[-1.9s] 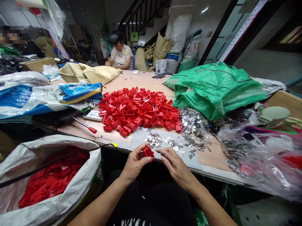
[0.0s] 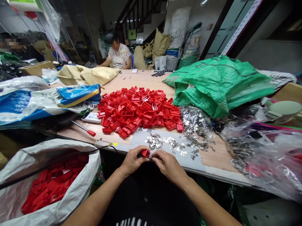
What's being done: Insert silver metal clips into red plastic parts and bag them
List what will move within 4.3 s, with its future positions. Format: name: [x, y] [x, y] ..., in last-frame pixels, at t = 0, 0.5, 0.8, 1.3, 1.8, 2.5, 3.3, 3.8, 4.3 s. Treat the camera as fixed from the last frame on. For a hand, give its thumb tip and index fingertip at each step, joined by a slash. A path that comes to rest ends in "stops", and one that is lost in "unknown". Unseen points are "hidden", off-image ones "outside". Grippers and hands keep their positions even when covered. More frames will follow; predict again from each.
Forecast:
red plastic part: [146, 153] [146, 154] [144, 157] [144, 164] [145, 166] [145, 165] [145, 167] hidden hidden
left hand: [150, 159]/[150, 151] [150, 158]/[151, 149] [149, 160]/[149, 153] [141, 156]/[145, 157] [141, 157]/[145, 160] [141, 157]/[146, 158] [144, 162]/[143, 168] unknown
right hand: [154, 158]/[152, 159] [154, 158]/[150, 159] [154, 161]/[149, 158] [151, 168]/[143, 158] [152, 166]/[145, 161] [153, 166]/[146, 158] [148, 169]/[147, 166] [180, 133]/[180, 128] [182, 125]/[179, 125]

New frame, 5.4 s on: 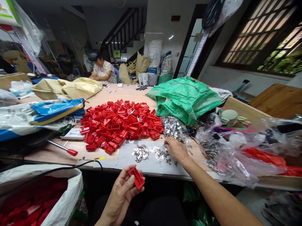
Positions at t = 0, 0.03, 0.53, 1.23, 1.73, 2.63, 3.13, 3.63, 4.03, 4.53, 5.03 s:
red plastic part: [137, 178] [137, 178] [136, 175] [134, 173] [135, 174] [137, 180] [137, 184] [136, 184] [130, 176] [129, 172] [132, 172]
thin metal pick tool: hidden hidden [163, 142] [146, 168] [146, 170] [150, 169] [150, 173] [149, 175] [148, 174] [146, 172] [145, 171]
left hand: [135, 174]/[134, 166] [135, 174]/[134, 166] [139, 176]/[133, 163] [140, 177]/[136, 165] [141, 178]/[137, 165] [143, 184]/[141, 171] [144, 188]/[142, 173] [141, 188]/[138, 175] [135, 179]/[131, 169] [130, 171]/[128, 160] [133, 170]/[131, 158]
right hand: [166, 145]/[165, 145] [166, 145]/[165, 145] [160, 144]/[159, 142] [145, 168]/[145, 170] [147, 170]/[146, 172] [143, 175]/[147, 174] [144, 180]/[143, 177] [145, 183]/[142, 177] [149, 157]/[147, 156] [149, 157]/[150, 159] [141, 173]/[141, 176]

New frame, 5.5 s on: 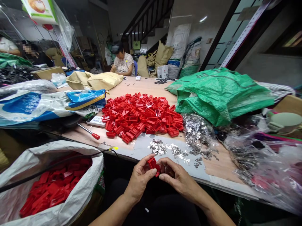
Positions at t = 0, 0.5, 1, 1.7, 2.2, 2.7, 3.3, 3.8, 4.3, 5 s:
red plastic part: [154, 166] [147, 157] [148, 157] [148, 159] [148, 167] [151, 171] [114, 171] hidden hidden hidden
red plastic part: hidden hidden hidden hidden hidden hidden hidden hidden [153, 144] [155, 184]
thin metal pick tool: [161, 164] [159, 161] [155, 161] [153, 162] hidden hidden hidden hidden hidden hidden
left hand: [156, 170]/[154, 156] [151, 162]/[152, 153] [152, 162]/[154, 151] [152, 163]/[152, 154] [146, 161]/[146, 164] [146, 162]/[151, 165] [115, 168]/[112, 174] [92, 172]/[93, 164] [137, 167]/[138, 160] [160, 189]/[151, 178]
right hand: [159, 174]/[156, 166] [161, 163]/[156, 161] [159, 164]/[153, 162] [157, 164]/[152, 162] [158, 173]/[151, 158] [158, 173]/[151, 165] [169, 155]/[165, 151] [161, 134]/[158, 127] [158, 145]/[153, 143] [195, 166]/[194, 166]

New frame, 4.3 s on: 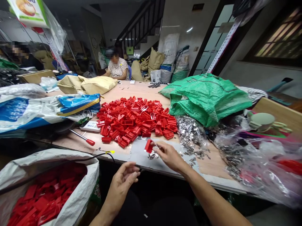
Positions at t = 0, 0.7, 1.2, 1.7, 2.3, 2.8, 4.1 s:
red plastic part: [149, 146] [152, 187] [154, 180] [153, 178] [154, 179] [154, 180] [155, 184]
thin metal pick tool: hidden hidden [181, 165] [163, 176] [163, 176] [175, 172] [165, 174]
left hand: [135, 172]/[136, 164] [158, 192]/[149, 181] [160, 186]/[156, 174] [160, 184]/[157, 170] [159, 183]/[158, 170] [159, 185]/[156, 170] [159, 191]/[156, 177]
right hand: [154, 148]/[149, 145] [190, 166]/[189, 166] [181, 167]/[181, 169] [163, 177]/[161, 181] [164, 177]/[162, 182] [167, 176]/[164, 177] [162, 181]/[160, 179]

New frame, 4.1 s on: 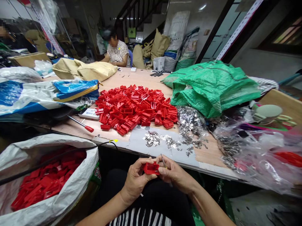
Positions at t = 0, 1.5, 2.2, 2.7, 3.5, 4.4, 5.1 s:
red plastic part: [152, 169] [145, 160] [148, 157] [150, 159] [144, 149] stops
thin metal pick tool: [163, 160] [165, 140] [160, 157] [157, 155] [153, 153] [151, 153] [150, 153]
left hand: [155, 175]/[153, 163] [147, 159]/[144, 154] [150, 158]/[147, 146] [151, 160]/[150, 147] [147, 153]/[149, 144] [148, 153]/[150, 144] [148, 154]/[149, 146]
right hand: [159, 167]/[157, 164] [163, 142]/[163, 143] [158, 159]/[156, 159] [156, 165]/[154, 162] [156, 154]/[152, 153] stops

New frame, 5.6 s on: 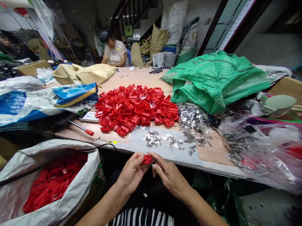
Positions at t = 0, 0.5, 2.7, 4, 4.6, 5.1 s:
red plastic part: [169, 123] [169, 123] [169, 122] [148, 170] stops
thin metal pick tool: hidden hidden hidden hidden [178, 158] [162, 164]
left hand: [144, 154]/[143, 159] [143, 156]/[147, 157] [127, 182]/[127, 184] [147, 166]/[149, 159] [154, 173]/[151, 163] [147, 163]/[154, 155]
right hand: [154, 164]/[148, 152] [153, 166]/[147, 158] [168, 126]/[173, 119] [195, 153]/[192, 152] [173, 159]/[172, 161] [159, 165]/[155, 165]

